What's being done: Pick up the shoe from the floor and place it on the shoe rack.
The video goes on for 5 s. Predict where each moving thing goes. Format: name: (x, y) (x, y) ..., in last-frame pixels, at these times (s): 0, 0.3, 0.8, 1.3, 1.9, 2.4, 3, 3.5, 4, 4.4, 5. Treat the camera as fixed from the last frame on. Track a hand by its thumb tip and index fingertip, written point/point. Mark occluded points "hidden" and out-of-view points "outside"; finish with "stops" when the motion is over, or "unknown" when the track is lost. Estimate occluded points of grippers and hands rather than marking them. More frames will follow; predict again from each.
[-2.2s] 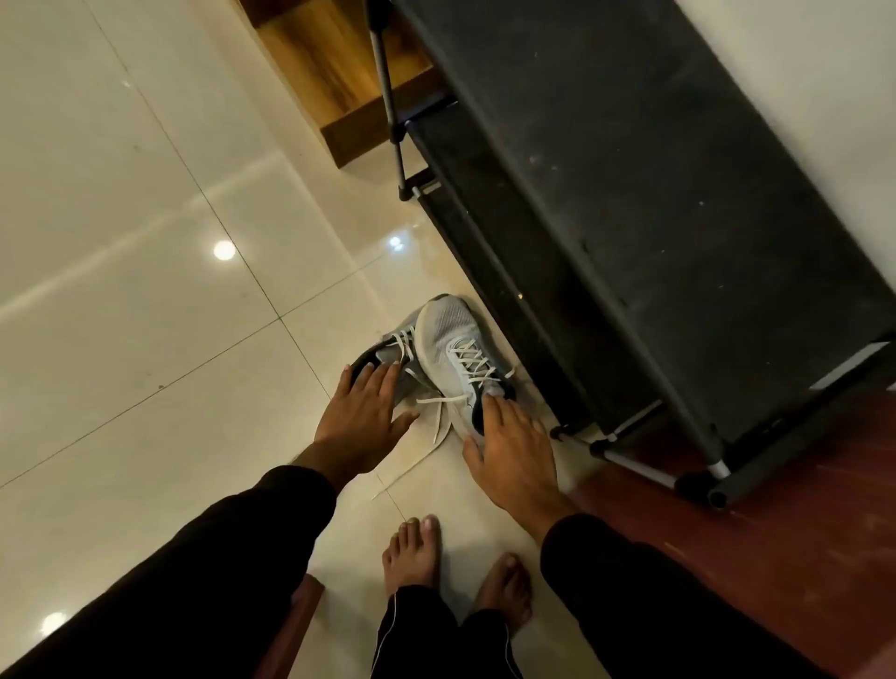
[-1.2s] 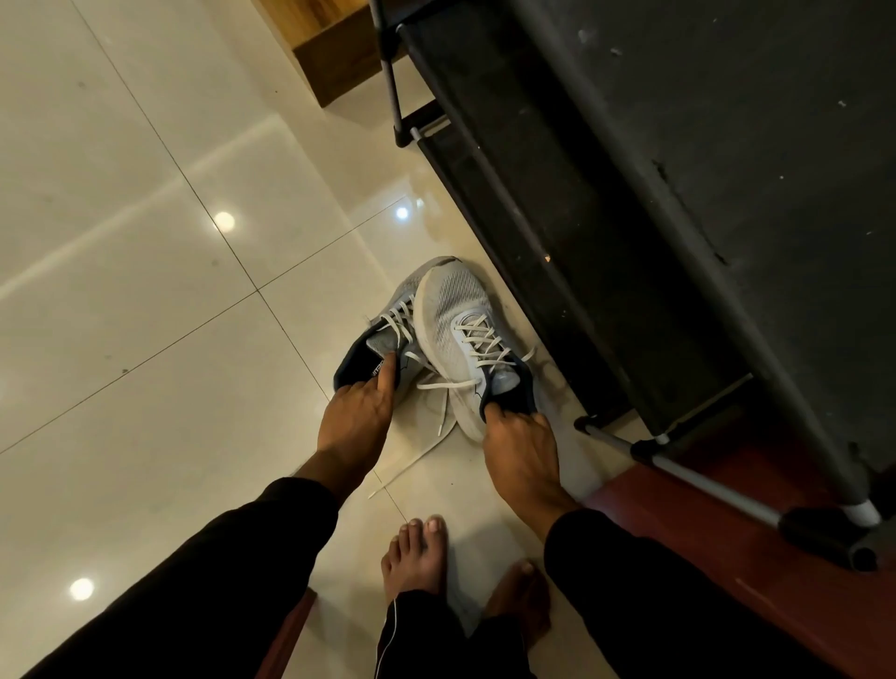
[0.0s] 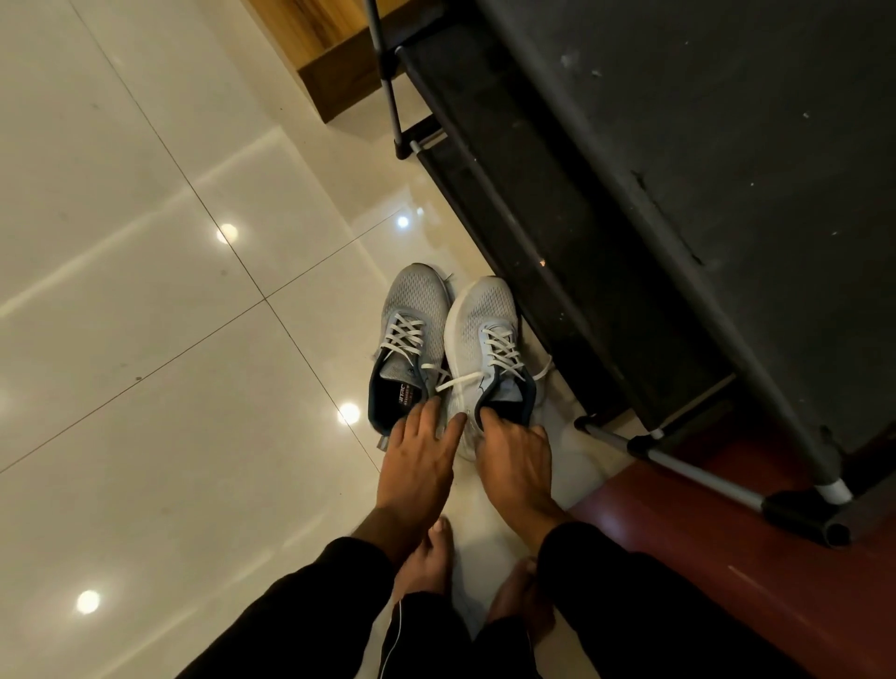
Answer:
grey sneaker with white laces: (406, 346) (407, 346) (382, 385) (257, 380) hidden hidden hidden hidden outside hidden outside
grey sneaker with white laces: (489, 357) (488, 360) (488, 387) (586, 402) hidden hidden hidden outside outside outside outside
left hand: (443, 462)/(454, 414) (409, 447)/(408, 400) (380, 495)/(395, 459) (323, 668)/(357, 603) unknown
right hand: (483, 436)/(481, 418) (477, 435)/(480, 418) (468, 511)/(465, 485) outside/(486, 640) unknown

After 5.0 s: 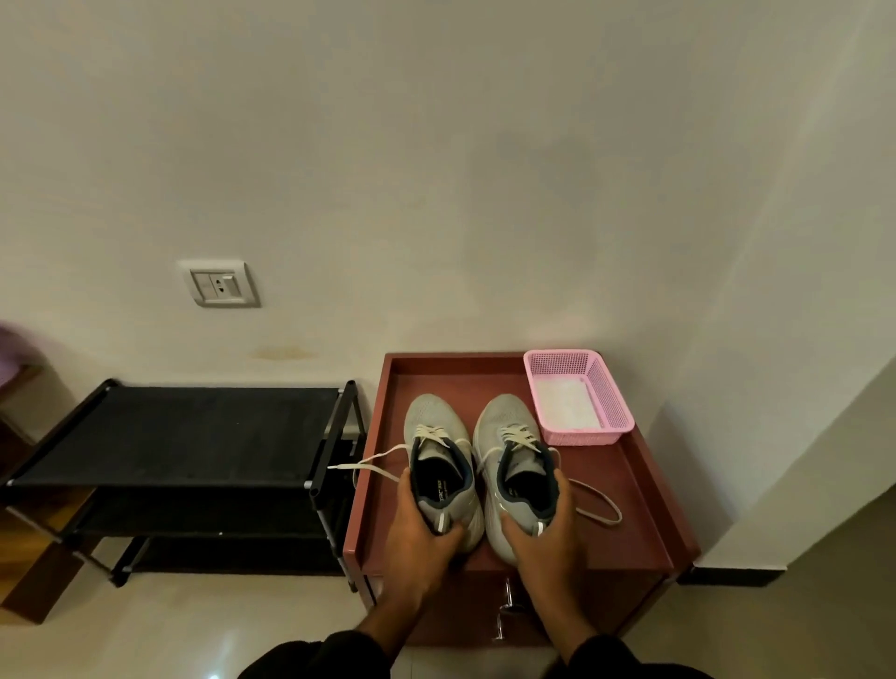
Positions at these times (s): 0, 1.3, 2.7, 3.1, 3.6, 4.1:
grey sneaker with white laces: (441, 459) (477, 456) (495, 467) (493, 461) (509, 467) (516, 467)
grey sneaker with white laces: (515, 462) (537, 450) (421, 470) (418, 472) (419, 452) (419, 452)
left hand: (468, 528)/(421, 464) (523, 524)/(474, 461) (413, 506)/(390, 479) (407, 496)/(390, 468) (479, 470)/(482, 440) (443, 454)/(425, 463)
right hand: (502, 516)/(552, 471) (528, 507)/(568, 487) (407, 544)/(415, 515) (464, 542)/(457, 510) (510, 511)/(527, 483) (522, 498)/(529, 492)

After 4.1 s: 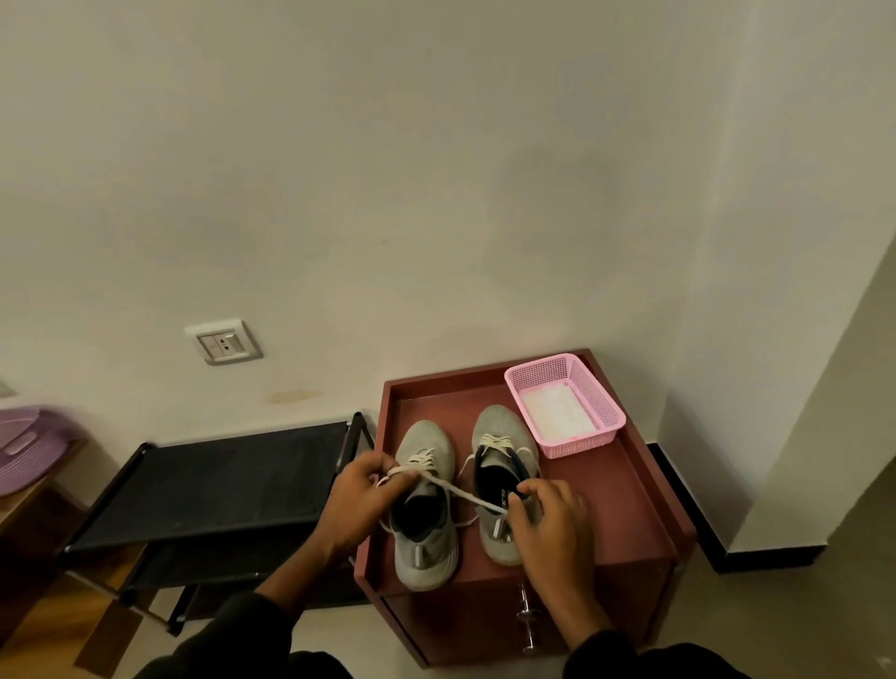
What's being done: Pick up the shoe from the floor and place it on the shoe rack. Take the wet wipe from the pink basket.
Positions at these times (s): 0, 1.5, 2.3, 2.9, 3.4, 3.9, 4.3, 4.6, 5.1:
white wet wipe: (557, 412) (557, 412) (557, 412) (546, 407) (540, 402) (529, 380) (479, 423) (448, 439) (451, 445)
left hand: (421, 470)/(408, 481) (536, 416)/(531, 403) (539, 420)/(534, 407) (538, 416)/(533, 405) (538, 363)/(536, 392) (513, 367)/(524, 365) (464, 410)/(468, 393) (430, 435)/(437, 429) (428, 432)/(435, 426)
right hand: (508, 502)/(513, 495) (550, 420)/(553, 408) (546, 415)/(551, 407) (551, 395)/(555, 396) (547, 384)/(550, 386) (553, 372)/(538, 388) (487, 413)/(488, 397) (466, 435)/(455, 424) (488, 447)/(466, 450)

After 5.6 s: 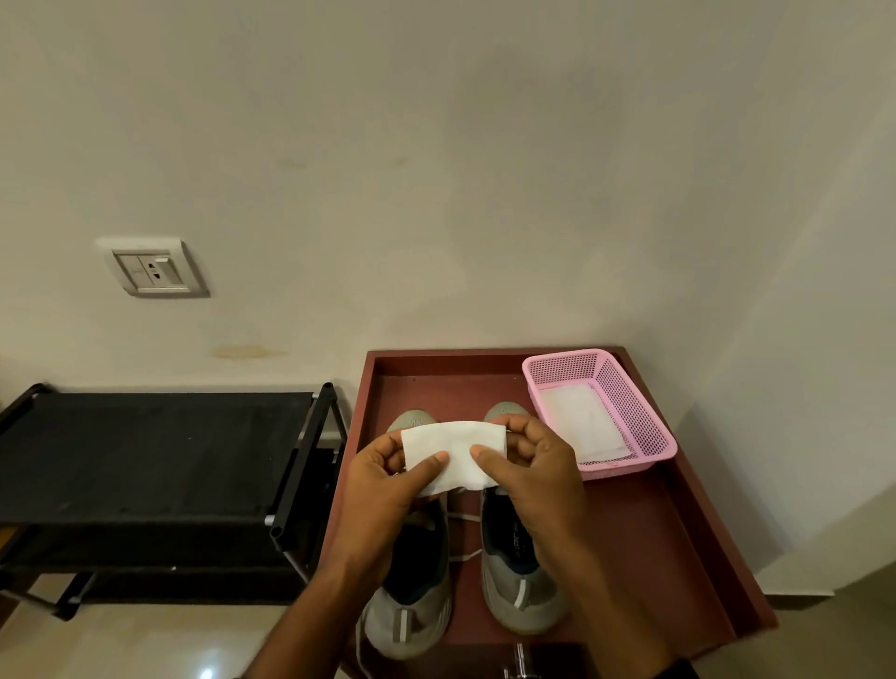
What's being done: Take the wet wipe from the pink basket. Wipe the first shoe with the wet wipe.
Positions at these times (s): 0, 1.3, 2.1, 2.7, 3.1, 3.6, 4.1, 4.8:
grey sneaker with white laces: (413, 546) (413, 546) (413, 546) (413, 546) (374, 555) (384, 553) (388, 548) (384, 546)
white wet wipe: (454, 455) (408, 435) (349, 540) (341, 544) (325, 525) (299, 520) (309, 513) (343, 541)
left hand: (443, 455)/(435, 432) (413, 436)/(439, 428) (360, 498)/(372, 493) (345, 502)/(359, 495) (322, 484)/(339, 477) (294, 476)/(298, 480) (293, 475)/(295, 479) (340, 500)/(353, 502)
right hand: (475, 451)/(489, 424) (424, 469)/(412, 429) (418, 525)/(423, 479) (413, 535)/(405, 486) (367, 436)/(375, 456) (335, 467)/(353, 432) (355, 471)/(346, 461) (365, 459)/(358, 462)

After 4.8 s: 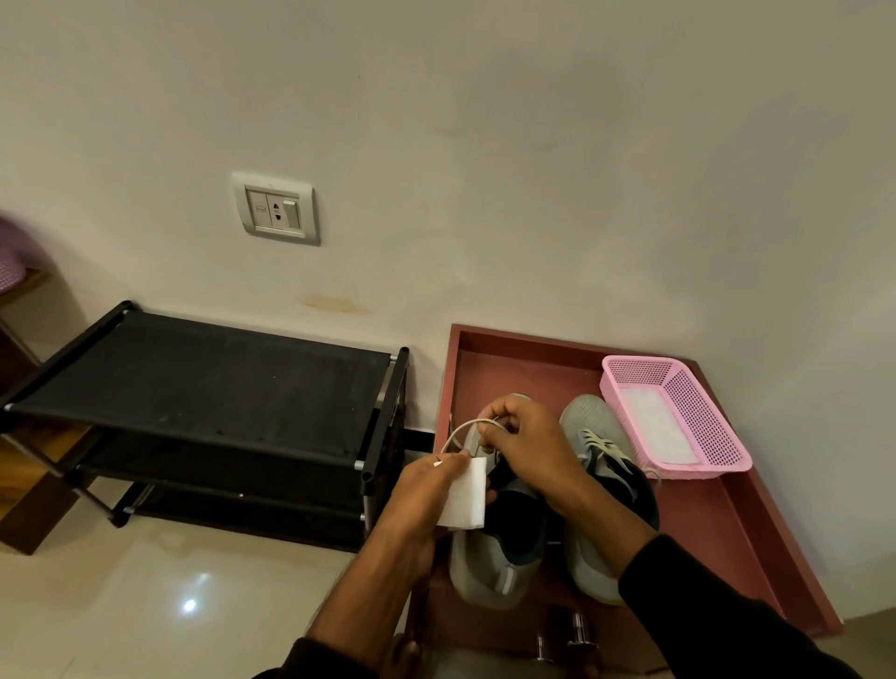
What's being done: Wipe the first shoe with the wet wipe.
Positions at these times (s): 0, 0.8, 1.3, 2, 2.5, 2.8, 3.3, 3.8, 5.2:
grey sneaker with white laces: (500, 504) (514, 504) (519, 505) (516, 498) (517, 496) (517, 498) (518, 496) (514, 493) (534, 494)
white wet wipe: (465, 493) (478, 506) (497, 526) (498, 522) (499, 523) (501, 523) (503, 524) (501, 520) (573, 506)
left hand: (467, 456)/(473, 460) (484, 467)/(495, 471) (508, 490)/(510, 480) (509, 484)/(509, 468) (512, 490)/(495, 454) (512, 492)/(505, 473) (514, 493)/(504, 473) (521, 479)/(514, 472) (564, 486)/(566, 481)
right hand: (483, 423)/(480, 425) (495, 424)/(497, 451) (496, 407)/(495, 430) (518, 384)/(493, 390) (532, 411)/(519, 411) (530, 373)/(518, 375) (439, 365)/(431, 335) (557, 496)/(548, 456) (569, 504)/(569, 481)

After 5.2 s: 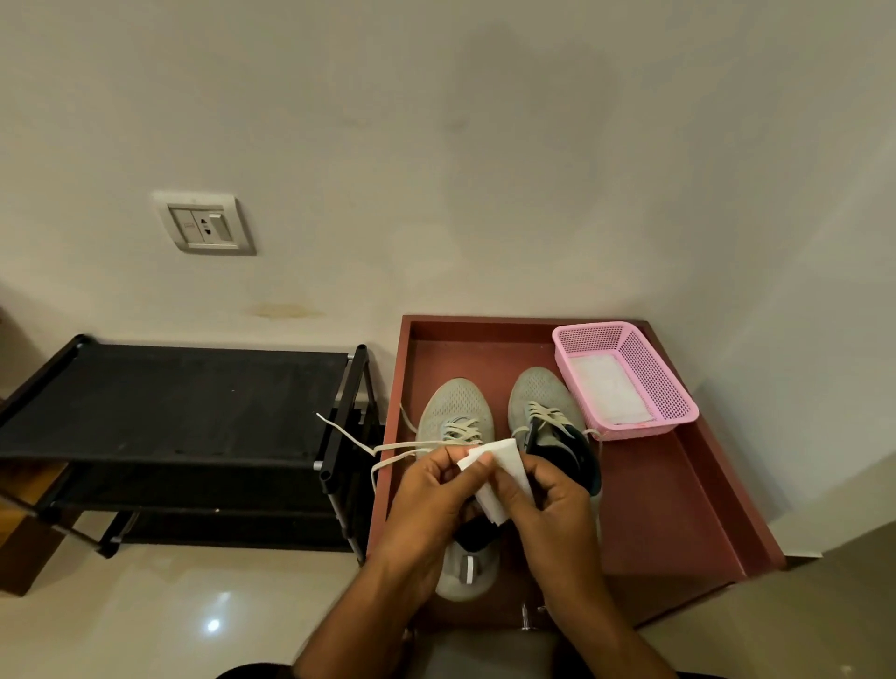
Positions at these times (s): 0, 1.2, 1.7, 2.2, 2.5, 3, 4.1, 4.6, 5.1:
grey sneaker with white laces: (458, 469) (441, 465) (436, 470) (424, 463) (432, 459) (429, 469) stops
white wet wipe: (497, 476) (504, 478) (446, 445) (414, 486) (407, 489) (439, 450) (399, 489) (412, 490) (418, 502)
left hand: (486, 458)/(493, 453) (429, 494)/(434, 483) (421, 496)/(442, 473) (407, 480)/(431, 456) (406, 442)/(416, 460) (401, 441)/(412, 450) (399, 445)/(403, 458) (400, 444)/(416, 454) (395, 440)/(412, 454)
right hand: (491, 474)/(492, 452) (502, 472)/(510, 456) (460, 464)/(446, 426) (448, 493)/(419, 458) (432, 494)/(406, 463) (463, 469)/(435, 430) (430, 504)/(393, 467) (449, 511)/(409, 466) (451, 519)/(415, 475)

